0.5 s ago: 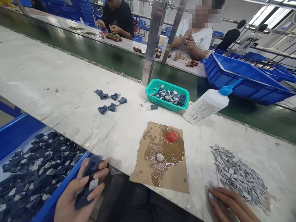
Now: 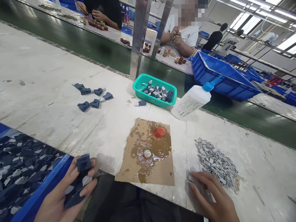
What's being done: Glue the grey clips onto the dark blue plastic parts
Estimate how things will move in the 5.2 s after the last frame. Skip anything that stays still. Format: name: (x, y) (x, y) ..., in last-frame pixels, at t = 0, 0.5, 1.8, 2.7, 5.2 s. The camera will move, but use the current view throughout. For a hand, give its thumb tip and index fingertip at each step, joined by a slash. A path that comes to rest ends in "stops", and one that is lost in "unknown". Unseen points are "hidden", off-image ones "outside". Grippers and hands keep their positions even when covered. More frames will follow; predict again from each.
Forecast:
handful of dark blue plastic parts: (80, 179) (91, 197) (88, 203) (95, 195) hidden
small grey clip: (191, 178) (176, 164) (156, 149) (160, 142) hidden
left hand: (89, 175)/(81, 158) (96, 188)/(93, 167) (94, 189)/(93, 185) (97, 183)/(102, 175) unknown
right hand: (194, 184)/(192, 176) (181, 166)/(179, 164) (158, 149)/(159, 152) (161, 144)/(162, 143) (208, 178)/(204, 170)

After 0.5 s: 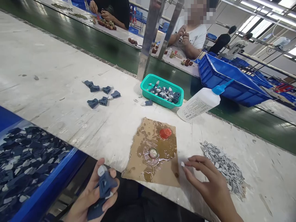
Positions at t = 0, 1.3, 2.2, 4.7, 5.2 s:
handful of dark blue plastic parts: (103, 190) (99, 195) (107, 189) hidden hidden
small grey clip: (183, 165) (163, 149) (167, 142) hidden hidden
left hand: (109, 182)/(103, 162) (105, 183)/(103, 179) (109, 177)/(112, 170) unknown
right hand: (188, 168)/(186, 166) (164, 149)/(165, 152) (169, 144)/(169, 144) (214, 182)/(210, 174) (205, 190)/(195, 179)

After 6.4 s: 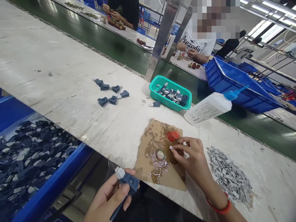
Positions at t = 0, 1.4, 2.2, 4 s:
handful of dark blue plastic parts: (128, 183) (143, 181) hidden (123, 172)
small grey clip: (171, 147) (154, 183) hidden hidden
left hand: (131, 179)/(133, 171) (147, 180)/(148, 173) unknown
right hand: (174, 148)/(173, 148) (159, 181)/(158, 181) (158, 200)/(149, 188) (206, 172)/(204, 172)

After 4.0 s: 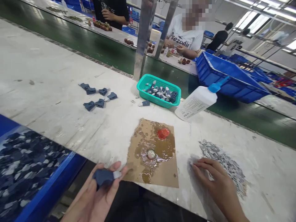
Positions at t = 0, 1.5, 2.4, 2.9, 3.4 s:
handful of dark blue plastic parts: (105, 177) hidden (99, 183) (115, 184) (127, 182)
small grey clip: (191, 163) (162, 148) (163, 147) (170, 152) (155, 175)
right hand: (198, 167)/(197, 167) (163, 147)/(165, 150) (165, 149)/(166, 151) (171, 152)/(173, 155) (160, 176)/(159, 174)

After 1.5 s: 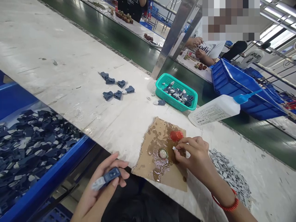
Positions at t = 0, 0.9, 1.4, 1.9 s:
handful of dark blue plastic parts: hidden (119, 172) (136, 176) (146, 176)
small grey clip: (174, 149) (178, 148) (184, 153) (176, 174)
right hand: (176, 148)/(177, 151) (180, 150)/(180, 152) (187, 154)/(185, 157) (180, 176)/(180, 174)

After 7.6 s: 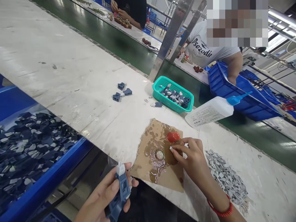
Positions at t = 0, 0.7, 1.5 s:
handful of dark blue plastic parts: hidden (134, 185) (142, 184)
small grey clip: (171, 148) (173, 147) (176, 169)
right hand: (174, 147)/(172, 148) (177, 149)/(175, 147) (179, 174)/(178, 168)

